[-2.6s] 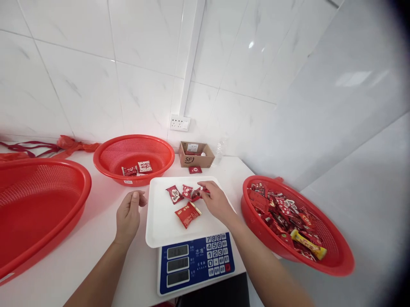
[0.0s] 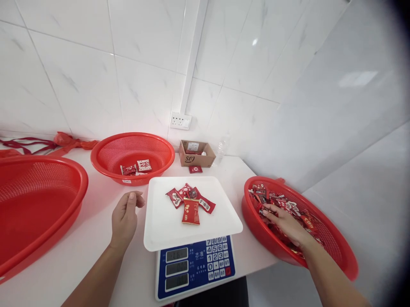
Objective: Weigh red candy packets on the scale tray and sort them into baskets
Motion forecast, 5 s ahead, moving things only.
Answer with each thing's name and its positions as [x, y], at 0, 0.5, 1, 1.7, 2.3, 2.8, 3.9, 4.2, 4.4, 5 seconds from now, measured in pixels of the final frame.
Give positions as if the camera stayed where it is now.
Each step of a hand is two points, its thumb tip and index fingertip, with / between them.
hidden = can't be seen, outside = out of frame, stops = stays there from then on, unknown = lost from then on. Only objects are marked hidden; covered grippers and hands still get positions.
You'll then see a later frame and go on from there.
large red-orange candy packet with gold edges: [191, 211] [191, 211] [187, 211] hidden hidden [196, 205] [194, 198] [193, 197] [195, 198] [199, 201]
red candy packet with white calligraphy label: [174, 198] [174, 198] [173, 199] [192, 213] [196, 220] [200, 225] [226, 212] stops
small red and black candy packet: [184, 192] [184, 192] [182, 191] [180, 193] [180, 193] [180, 193] [180, 193] [180, 193] [176, 198] [189, 222]
small red and black candy packet: [193, 194] [193, 194] [192, 193] [190, 192] hidden hidden [193, 185] [193, 183] [186, 184] [194, 188]
narrow red candy packet with white label: [206, 205] [206, 205] [207, 200] [209, 196] [205, 195] [202, 195] [204, 191] [202, 190] [200, 189] [174, 193]
red polka-dot candy packet: [269, 210] [231, 210] hidden hidden [170, 198] [182, 220] [199, 212] [197, 213] [200, 214] [207, 218]
right hand: [263, 209]/[260, 205] [229, 211]/[225, 202] [175, 213]/[178, 193] [188, 218]/[190, 199] [166, 220]/[167, 204] [198, 224]/[197, 205] [203, 218]/[190, 213] [187, 200]/[188, 186] [178, 206]/[175, 194] [228, 212]/[218, 205]

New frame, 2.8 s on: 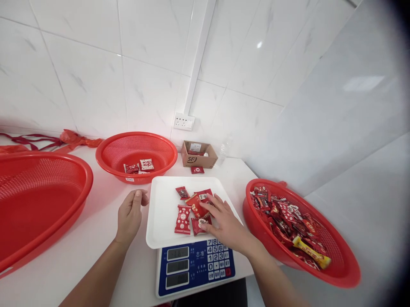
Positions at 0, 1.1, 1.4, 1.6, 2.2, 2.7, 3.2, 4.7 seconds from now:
large red-orange candy packet with gold edges: [197, 205] [196, 198] [195, 196] [196, 197] [201, 201] [196, 198] [188, 200] [203, 203]
red candy packet with white calligraphy label: [201, 224] [228, 212] [229, 212] [229, 212] [228, 212] hidden hidden [218, 200]
small red and black candy packet: [183, 193] [183, 193] [183, 193] [178, 197] [190, 222] stops
narrow red candy packet with white label: [204, 194] [206, 191] [204, 190] [202, 189] [177, 192] stops
red polka-dot candy packet: [183, 219] [200, 211] [199, 212] [201, 214] [208, 218] stops
left hand: [139, 191]/[147, 195] [138, 191]/[145, 195] [138, 191]/[146, 195] [138, 191]/[145, 194] [139, 191]/[146, 195] [138, 191]/[145, 195] [137, 191]/[144, 194] [199, 207]/[209, 195]
right hand: [200, 223]/[198, 205] [205, 217]/[192, 212] [189, 200]/[190, 186] [180, 205]/[178, 193] [230, 213]/[219, 206] [207, 194]/[201, 188] [191, 197]/[189, 189] [238, 229]/[231, 215]

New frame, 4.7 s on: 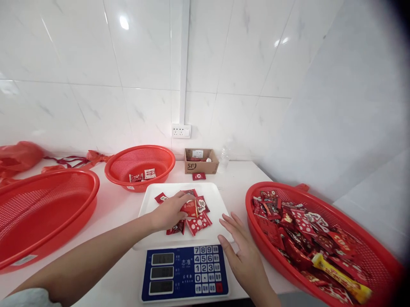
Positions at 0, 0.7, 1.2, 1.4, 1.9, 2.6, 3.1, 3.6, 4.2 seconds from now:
large red-orange candy packet with gold edges: [190, 208] [182, 200] [185, 205] [189, 201] [209, 183] [192, 205] [226, 176] [221, 180] [195, 209]
narrow red candy packet with white label: [161, 199] [161, 199] [161, 199] [161, 199] [168, 202] [187, 189] [226, 165] [220, 168] [196, 197]
left hand: [184, 212]/[196, 200] [185, 207]/[185, 204] [188, 207]/[183, 211] [192, 205]/[187, 206] [161, 206]/[171, 196] [184, 189]/[188, 193] [189, 191]/[189, 189] [183, 199]/[189, 189] [192, 198]/[190, 193]
right hand: [221, 236]/[217, 221] [188, 204]/[191, 213] [186, 206]/[189, 212] [191, 204]/[188, 208] [211, 181]/[205, 184] [197, 203]/[194, 207] [226, 177]/[221, 177] [223, 178]/[218, 182] [196, 207]/[196, 214]

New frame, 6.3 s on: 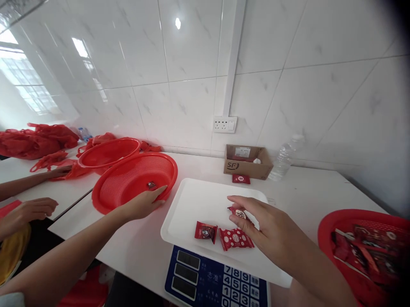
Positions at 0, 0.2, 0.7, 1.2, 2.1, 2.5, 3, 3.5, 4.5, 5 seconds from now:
red candy packet with white calligraphy label: [238, 213] [238, 214] hidden hidden [159, 178] stops
red polka-dot candy packet: [236, 239] [236, 239] [266, 250] [238, 206] [170, 175] stops
large red plastic basket: [135, 182] [151, 169] stops
left hand: [166, 198]/[168, 187] [195, 203]/[197, 185] unknown
right hand: [235, 212]/[228, 200] [241, 209]/[233, 196] [249, 209]/[240, 192] [251, 207]/[240, 191] [256, 234]/[249, 215] outside/[363, 305] [379, 299]/[381, 295] outside/[347, 299] [301, 214]/[300, 199] [342, 254]/[344, 249]

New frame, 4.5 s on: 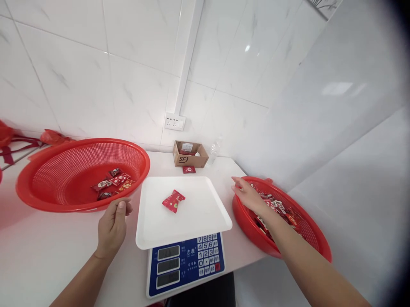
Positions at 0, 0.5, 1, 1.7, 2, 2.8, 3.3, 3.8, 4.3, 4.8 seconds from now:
large red candy packet with gold and white pattern: hidden hidden hidden [259, 188] [218, 183] [184, 212] stops
small dark red candy packet: hidden hidden hidden hidden [218, 200] [196, 206] stops
small orange-red candy packet: hidden hidden hidden [268, 193] [228, 190] [205, 191] [189, 201] [188, 195] stops
plain red candy packet: hidden hidden hidden hidden hidden hidden hidden hidden [255, 217] [209, 214]
left hand: [122, 203]/[129, 202] [124, 205]/[131, 203] [125, 204]/[132, 205] stops
right hand: [233, 186]/[230, 177] [244, 201]/[242, 199] [245, 198]/[243, 197] [259, 191]/[259, 186] [219, 190]/[218, 186] [204, 192]/[199, 184] [188, 217]/[185, 192] [253, 215]/[247, 211] [255, 216]/[253, 219] [213, 202]/[209, 202]

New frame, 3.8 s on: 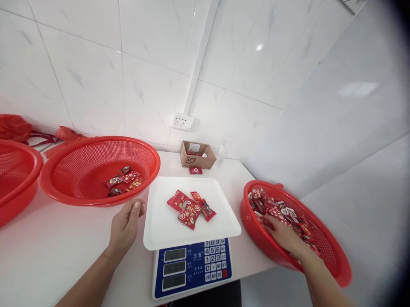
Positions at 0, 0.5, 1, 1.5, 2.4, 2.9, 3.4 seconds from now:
large red candy packet with gold and white pattern: [190, 214] [190, 214] [190, 214] [183, 211] [191, 220] [193, 219] [192, 223]
small orange-red candy packet: [197, 197] [197, 197] [197, 197] [191, 191] [193, 192] [194, 193] hidden
plain red candy packet: hidden [265, 224] [218, 218] [191, 210] [201, 213] [205, 214] hidden
right hand: [264, 222]/[258, 216] [266, 223]/[263, 226] [223, 207]/[218, 205] [181, 218]/[186, 196] [181, 204]/[184, 189] [198, 216]/[200, 198] [179, 211]/[181, 194]

